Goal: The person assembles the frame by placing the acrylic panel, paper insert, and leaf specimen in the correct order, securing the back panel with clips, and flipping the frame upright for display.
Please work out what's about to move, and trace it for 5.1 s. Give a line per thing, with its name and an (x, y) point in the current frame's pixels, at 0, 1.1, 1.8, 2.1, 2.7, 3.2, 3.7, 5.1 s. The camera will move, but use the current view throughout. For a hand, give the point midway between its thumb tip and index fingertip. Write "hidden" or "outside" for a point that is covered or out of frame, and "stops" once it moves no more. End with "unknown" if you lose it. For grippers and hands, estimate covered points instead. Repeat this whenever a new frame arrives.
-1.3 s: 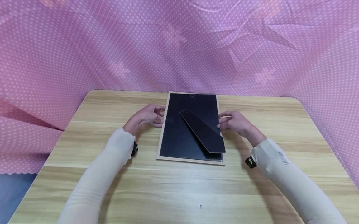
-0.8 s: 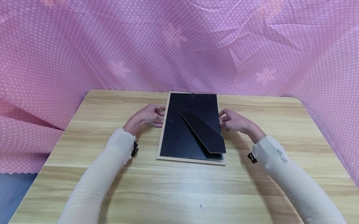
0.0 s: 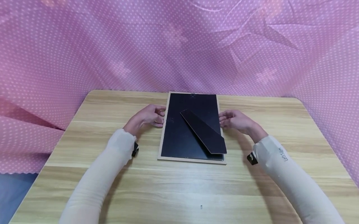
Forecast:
right hand: (217, 120) (216, 118) (217, 118) (217, 117) (216, 119) (217, 119) (217, 118) (220, 113)

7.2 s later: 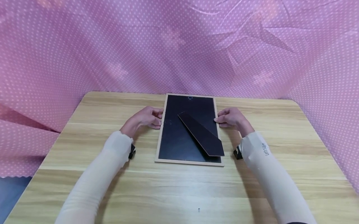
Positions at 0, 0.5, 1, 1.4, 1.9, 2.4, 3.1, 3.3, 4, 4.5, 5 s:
right hand: (213, 118) (213, 118) (213, 118) (213, 118) (214, 118) (213, 118) (213, 117) (213, 114) (212, 107) stops

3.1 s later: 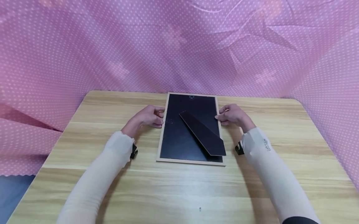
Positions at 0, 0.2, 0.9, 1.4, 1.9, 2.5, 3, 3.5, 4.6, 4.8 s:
right hand: (215, 116) (215, 113) (214, 106) stops

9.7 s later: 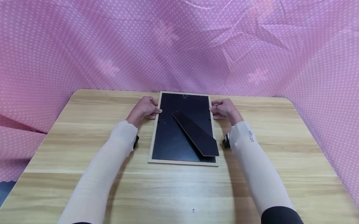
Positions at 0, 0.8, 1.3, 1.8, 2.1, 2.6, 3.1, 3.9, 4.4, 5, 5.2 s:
light wooden picture frame: (184, 127) (184, 127) (184, 127) (184, 127) (184, 127) (184, 127) (185, 123) (184, 113) (184, 105) (185, 99) (185, 98)
black back panel with kickstand: (184, 127) (184, 127) (184, 127) (184, 127) (184, 127) (184, 127) (185, 123) (184, 113) (184, 105) (185, 99) (185, 98)
left hand: (157, 108) (156, 110) (154, 113) (153, 116) (153, 116) (154, 117) (153, 112) (150, 102) (149, 96) (148, 91) (147, 89)
right hand: (208, 106) (208, 109) (210, 114) (210, 117) (210, 118) (210, 118) (211, 113) (212, 103) (213, 97) (215, 92) (215, 91)

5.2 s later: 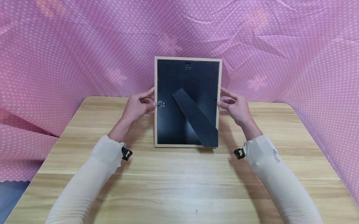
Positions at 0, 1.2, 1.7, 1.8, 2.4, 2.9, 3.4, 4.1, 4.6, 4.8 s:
light wooden picture frame: (188, 103) (188, 93) (188, 91) (189, 90) (189, 89) (190, 88) (190, 89) (191, 89) (191, 94) (191, 97)
black back panel with kickstand: (188, 103) (188, 93) (188, 91) (189, 90) (189, 89) (190, 88) (190, 89) (191, 90) (191, 95) (191, 98)
left hand: (153, 96) (151, 88) (151, 87) (151, 86) (150, 86) (152, 87) (152, 88) (152, 90) (152, 95) (152, 97)
right hand: (216, 96) (218, 87) (219, 85) (220, 85) (220, 84) (220, 86) (211, 109) (205, 121) (205, 129) (205, 130)

